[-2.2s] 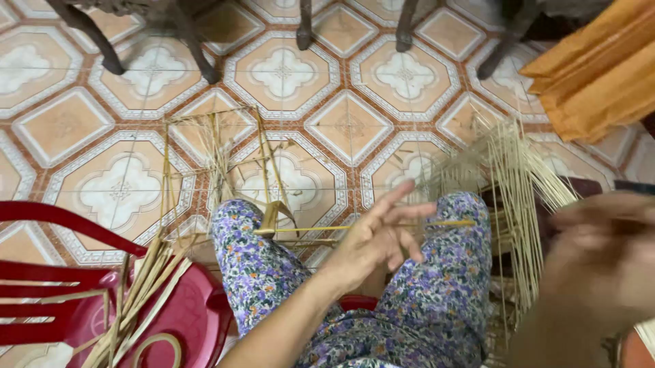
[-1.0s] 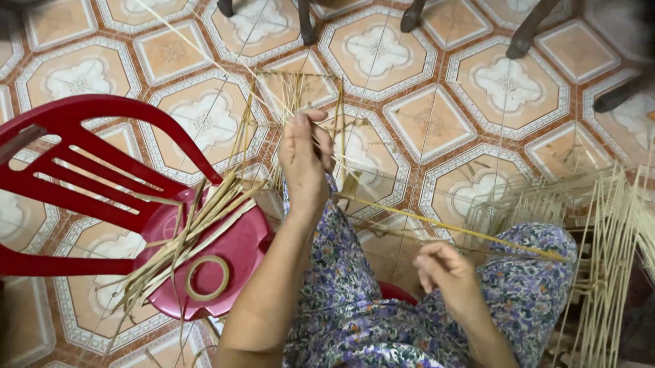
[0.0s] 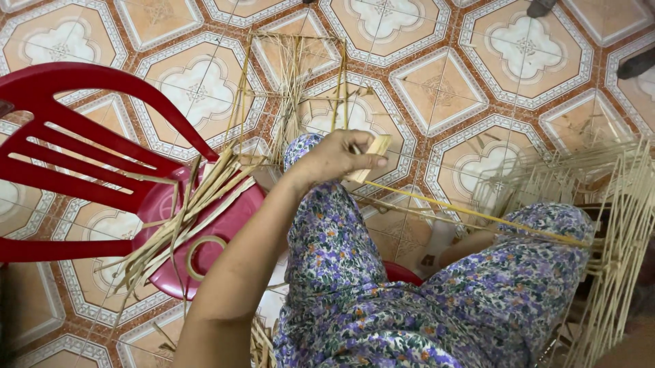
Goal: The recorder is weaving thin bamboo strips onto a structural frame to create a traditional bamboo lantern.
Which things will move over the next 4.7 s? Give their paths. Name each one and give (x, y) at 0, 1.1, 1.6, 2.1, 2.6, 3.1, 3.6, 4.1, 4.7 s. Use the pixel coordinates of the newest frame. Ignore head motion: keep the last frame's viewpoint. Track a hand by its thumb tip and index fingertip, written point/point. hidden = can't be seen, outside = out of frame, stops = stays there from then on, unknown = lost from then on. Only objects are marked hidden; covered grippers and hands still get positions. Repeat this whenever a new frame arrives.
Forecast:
wide flat dried strip: (372, 155) (448, 99) (415, 161) (386, 217) (446, 113) (369, 196) (387, 207) (383, 210) (473, 175)
thin pale bamboo strip: hidden (310, 153) (321, 163) (335, 168) (327, 168) (334, 171) (406, 194) (388, 192) (300, 167)
left hand: (382, 168)/(370, 168) (369, 151)/(377, 122) (363, 181)/(365, 177) (368, 187)/(372, 178) (384, 171)/(372, 176) (387, 174)/(372, 174) (410, 195)/(410, 193) (415, 161)/(415, 168) (391, 162)/(386, 143)

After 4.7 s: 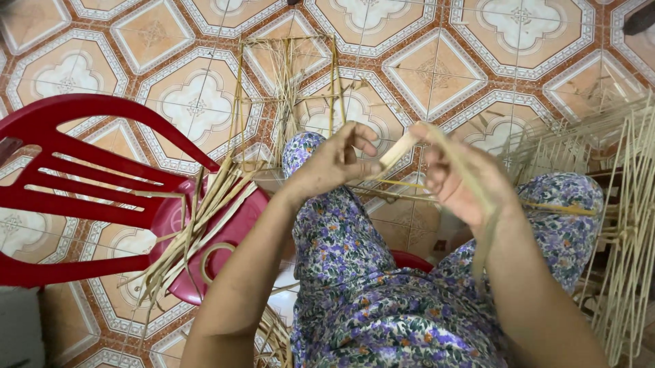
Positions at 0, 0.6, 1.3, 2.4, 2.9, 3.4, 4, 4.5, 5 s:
yellow rectangular frame: (450, 194) (444, 195) (450, 195) (429, 198) (431, 195) (448, 198) stops
wide flat dried strip: (450, 153) (379, 166) (455, 169) (385, 177) (384, 193) hidden hidden hidden hidden
thin pale bamboo strip: (281, 169) (281, 165) (298, 164) (288, 170) stops
thin pale bamboo strip: hidden hidden hidden hidden hidden outside (484, 216) (376, 137) (369, 119)
left hand: (370, 152)/(365, 133) (375, 166)/(368, 158) (369, 178)/(385, 171) (373, 171)/(361, 186) (387, 168)/(365, 182) (459, 196)/(459, 190) (310, 124)/(329, 119) (363, 115)/(376, 105) (352, 94)/(365, 81)
right hand: (446, 140)/(413, 139) (382, 192)/(387, 174) (465, 162)/(429, 158) unknown

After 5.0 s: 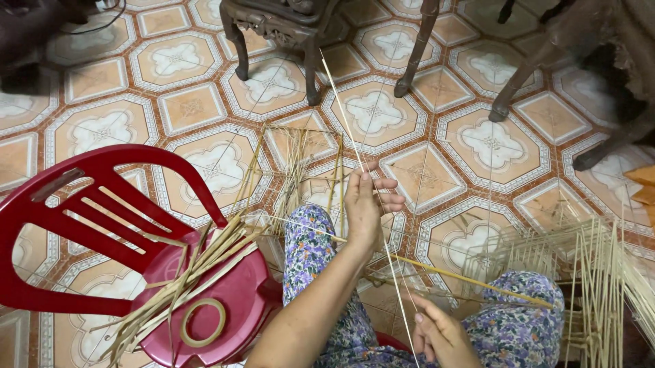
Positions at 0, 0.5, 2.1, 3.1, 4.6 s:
wide flat dried strip: hidden hidden (381, 264) (467, 172) (400, 293)
thin pale bamboo strip: (375, 194) (365, 206) (412, 259) (432, 267) (418, 260)
left hand: (365, 173)/(375, 164) (349, 162)/(365, 161) (391, 244)/(371, 238) (482, 193)/(492, 176) (374, 256)/(390, 244)
right hand: (421, 318)/(410, 296) (425, 332)/(417, 319) (624, 272)/(617, 272) (396, 250)/(393, 246) (397, 288)/(389, 291)

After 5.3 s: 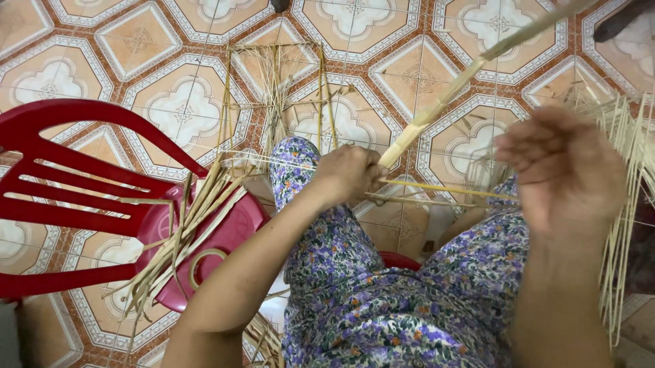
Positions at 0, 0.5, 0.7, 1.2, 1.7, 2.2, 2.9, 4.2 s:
wide flat dried strip: (461, 82) (393, 171) (382, 196) (382, 192) (381, 199) (398, 214) (455, 180) (409, 212)
thin pale bamboo strip: (409, 184) (424, 186) (424, 191) (428, 191) (428, 192) (428, 192) (417, 188) (301, 169)
left hand: (386, 171)/(379, 176) (385, 180)/(390, 144) (394, 181)/(393, 163) (373, 171)/(354, 164) (325, 114)/(319, 112) (403, 162)/(396, 162) (376, 153)/(370, 130) (379, 163)/(361, 169)
right hand: (587, 127)/(541, 113) (394, 203)/(402, 174) (389, 193)/(393, 182) (386, 201)/(386, 189) (387, 210)/(390, 201) (401, 211)/(392, 218) (463, 174)/(432, 169) (414, 211)/(407, 217)

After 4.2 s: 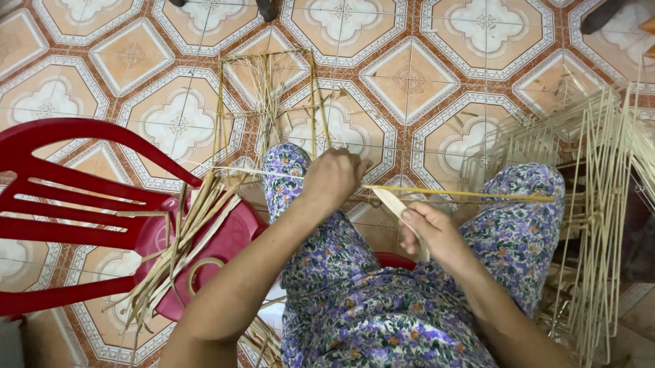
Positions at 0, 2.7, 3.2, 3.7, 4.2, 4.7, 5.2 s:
wide flat dried strip: (401, 213) (371, 200) stops
thin pale bamboo strip: (292, 175) (279, 171) stops
thin pale bamboo strip: hidden hidden (434, 240) (364, 160) (351, 142) (353, 152) (431, 202)
left hand: (368, 165)/(351, 172) (429, 160)/(426, 152) (352, 142)/(374, 141) (352, 131)/(375, 129) (341, 114)/(362, 118) (307, 85)/(333, 92) (341, 93)/(359, 94)
right hand: (406, 211)/(399, 218) outside (554, 169)/(550, 165) (413, 235)/(396, 232) (421, 263)/(415, 263) (428, 255)/(424, 253) (561, 202)/(563, 200)

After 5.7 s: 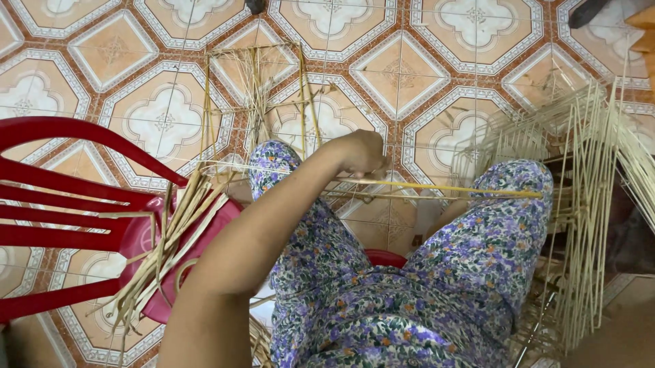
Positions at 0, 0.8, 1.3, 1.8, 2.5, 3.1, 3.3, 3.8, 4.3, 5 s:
wide flat dried strip: (366, 191) (473, 45) (484, 71) (428, 132) (396, 189) (457, 197) (465, 142) (396, 196) (402, 215) (467, 149)
thin pale bamboo strip: (430, 198) (445, 174) (429, 179) (426, 181) (420, 182) (423, 179) (419, 181) (425, 181) (423, 183) (384, 139)
left hand: (389, 166)/(373, 173) (492, 85)/(518, 76) (501, 107)/(528, 82) (373, 188)/(378, 161) (379, 187)/(371, 185) (385, 196)/(393, 184) (392, 176)/(386, 178) (388, 174)/(382, 179) (411, 181)/(412, 181) (402, 178)/(391, 167)

